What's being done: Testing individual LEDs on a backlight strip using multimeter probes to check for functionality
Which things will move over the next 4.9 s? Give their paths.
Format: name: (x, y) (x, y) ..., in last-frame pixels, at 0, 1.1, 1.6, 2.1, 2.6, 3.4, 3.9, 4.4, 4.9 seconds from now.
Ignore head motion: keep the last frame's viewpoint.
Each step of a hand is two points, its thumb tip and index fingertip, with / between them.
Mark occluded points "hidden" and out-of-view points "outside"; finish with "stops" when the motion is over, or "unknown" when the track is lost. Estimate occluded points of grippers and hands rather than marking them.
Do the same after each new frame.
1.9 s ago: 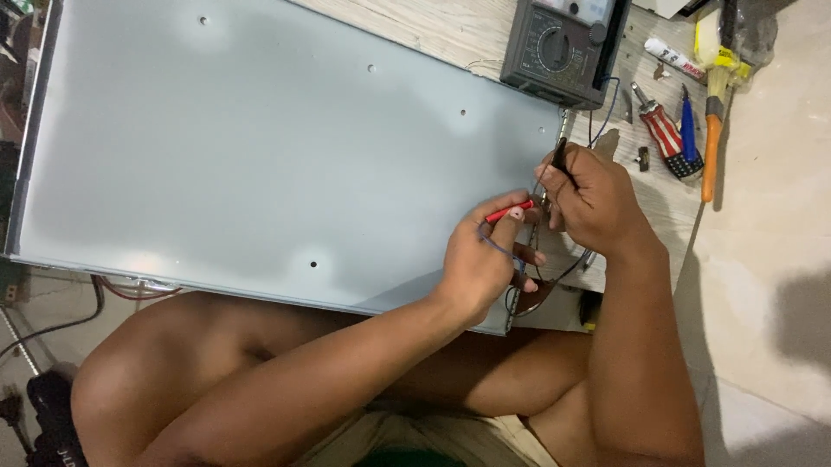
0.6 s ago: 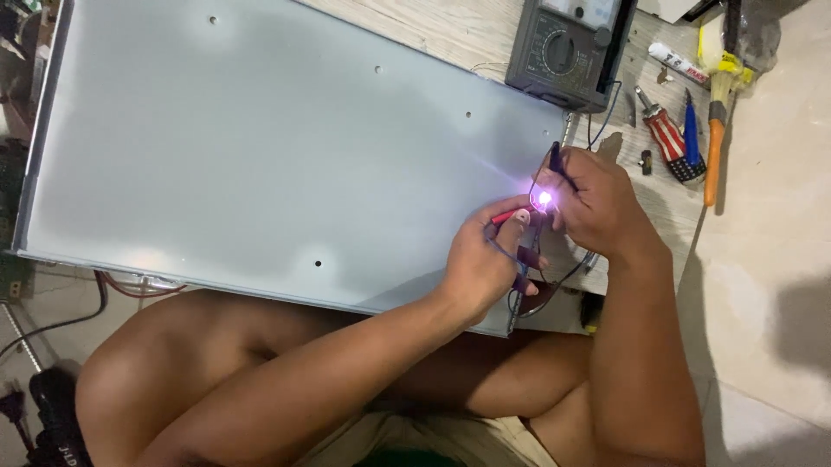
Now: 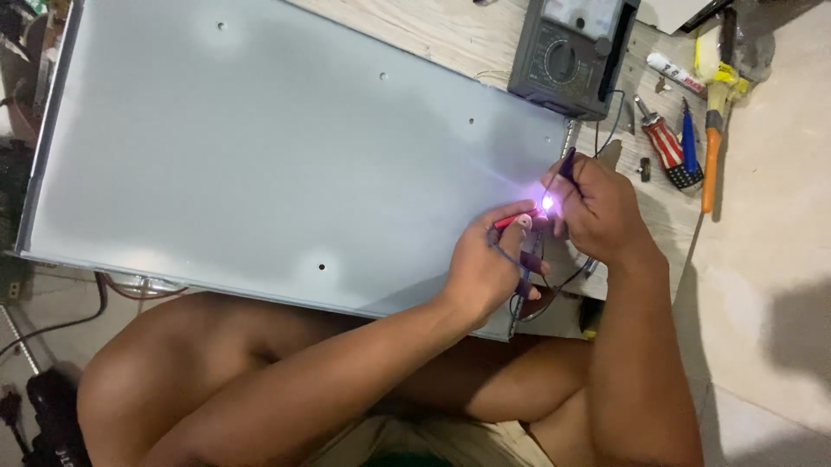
right hand: (556, 177)/(549, 196) (558, 162)/(557, 194) (555, 166)/(552, 192) (554, 163)/(553, 195) (555, 166)/(551, 191) (555, 168)/(551, 193) (558, 169)/(551, 193) (558, 160)/(558, 188) (559, 170)/(555, 190)

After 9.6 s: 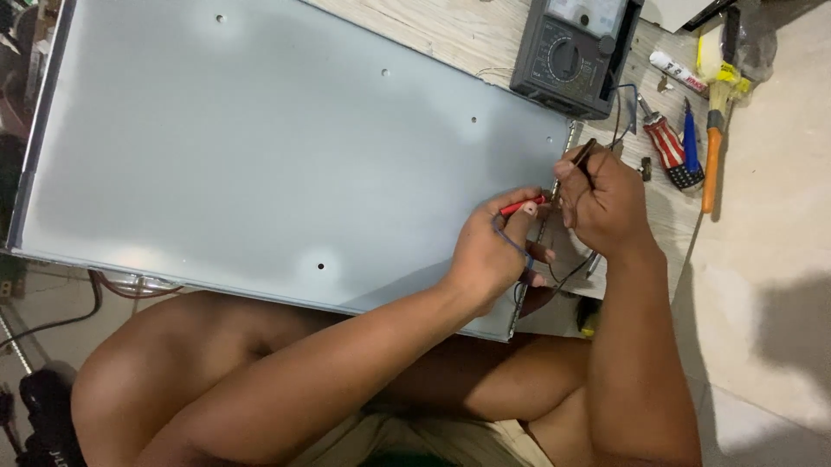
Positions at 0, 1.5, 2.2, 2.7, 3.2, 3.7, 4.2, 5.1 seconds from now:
right hand: (565, 159)/(556, 181) (563, 157)/(559, 175) (563, 157)/(559, 180) (569, 145)/(565, 176) (576, 148)/(569, 174) (571, 147)/(568, 171) (569, 145)/(580, 178) (568, 140)/(577, 179)

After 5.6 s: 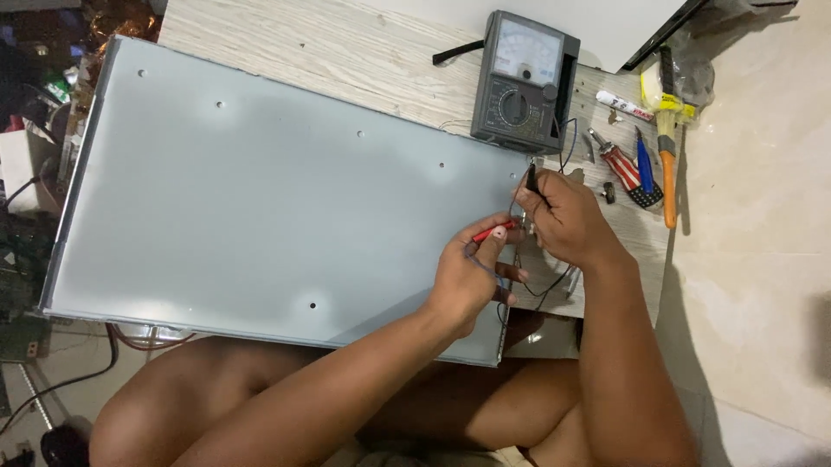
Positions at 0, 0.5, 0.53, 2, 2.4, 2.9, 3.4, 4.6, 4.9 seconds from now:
right hand: (521, 179)/(536, 214) (519, 188)/(531, 218) (520, 188)/(531, 218) (519, 184)/(530, 220) (517, 179)/(527, 208) (515, 185)/(529, 223) (511, 183)/(530, 220) (522, 190)/(524, 197) (523, 189)/(523, 199)

